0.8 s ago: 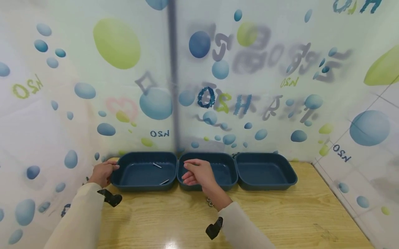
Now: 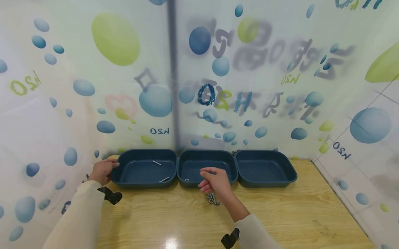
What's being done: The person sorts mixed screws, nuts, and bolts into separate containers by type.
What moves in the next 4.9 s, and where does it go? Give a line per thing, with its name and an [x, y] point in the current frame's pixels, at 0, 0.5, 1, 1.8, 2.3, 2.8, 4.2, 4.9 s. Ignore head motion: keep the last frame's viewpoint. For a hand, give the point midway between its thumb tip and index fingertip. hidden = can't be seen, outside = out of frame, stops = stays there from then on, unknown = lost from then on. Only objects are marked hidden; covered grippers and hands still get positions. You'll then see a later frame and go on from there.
silver bolt: [214, 199] hidden hidden hidden hidden [212, 193] [182, 173] [167, 168]
right hand: [197, 171] [205, 178] [210, 186] [208, 192] [208, 193] [207, 192] [177, 168] [162, 161]

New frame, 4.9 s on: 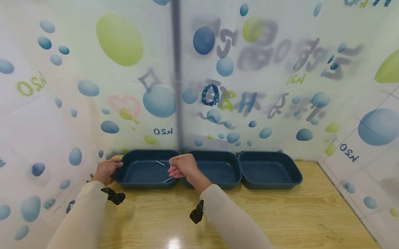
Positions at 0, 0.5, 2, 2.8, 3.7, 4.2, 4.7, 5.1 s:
left hand: [117, 163] [117, 163] [143, 144] [177, 165] stops
right hand: [165, 161] [165, 160] [196, 161] [211, 186] [207, 197] stops

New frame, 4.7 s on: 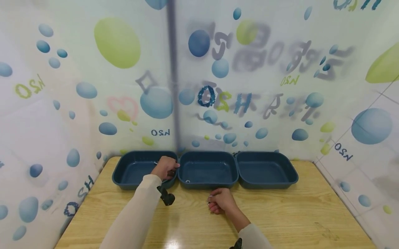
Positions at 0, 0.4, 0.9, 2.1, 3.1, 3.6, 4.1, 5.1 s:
silver hex nut: [210, 198] [207, 194] [204, 188] hidden [214, 175] stops
silver hex nut: [210, 204] [210, 204] [210, 204] [210, 204] [210, 204] [210, 204] [209, 203] [209, 193]
right hand: [205, 198] [205, 199] [200, 187] [200, 166] [205, 187] [206, 198] [203, 205] [204, 194]

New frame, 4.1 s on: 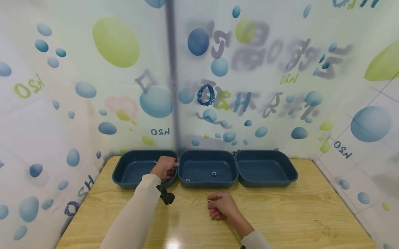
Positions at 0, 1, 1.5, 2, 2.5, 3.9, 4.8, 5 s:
silver hex nut: [209, 201] [209, 192] [208, 172] hidden hidden [217, 179] stops
left hand: [173, 162] [173, 162] [174, 163] [173, 163] [173, 163] [203, 187] [213, 205] [214, 205]
right hand: [203, 204] [204, 193] [203, 171] [205, 167] [210, 164] [289, 162] [291, 169] [291, 169]

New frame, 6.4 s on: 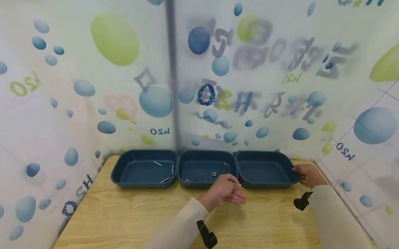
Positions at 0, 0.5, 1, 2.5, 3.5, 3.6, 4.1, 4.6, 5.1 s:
small thin screw: hidden hidden hidden hidden hidden hidden [222, 199] [237, 197] [246, 179]
left hand: [238, 185] [247, 170] [250, 165] [227, 199] [216, 205] [216, 205] [219, 204] [234, 199] [245, 177]

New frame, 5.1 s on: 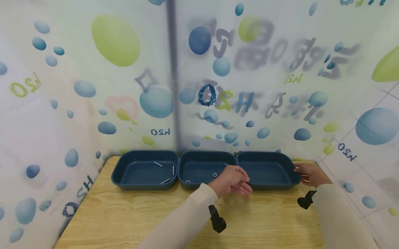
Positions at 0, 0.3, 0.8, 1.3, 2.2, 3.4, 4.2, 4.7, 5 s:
left hand: [246, 178] [248, 168] [254, 165] [249, 168] [238, 181] [218, 204] [217, 206] [222, 208] [237, 201]

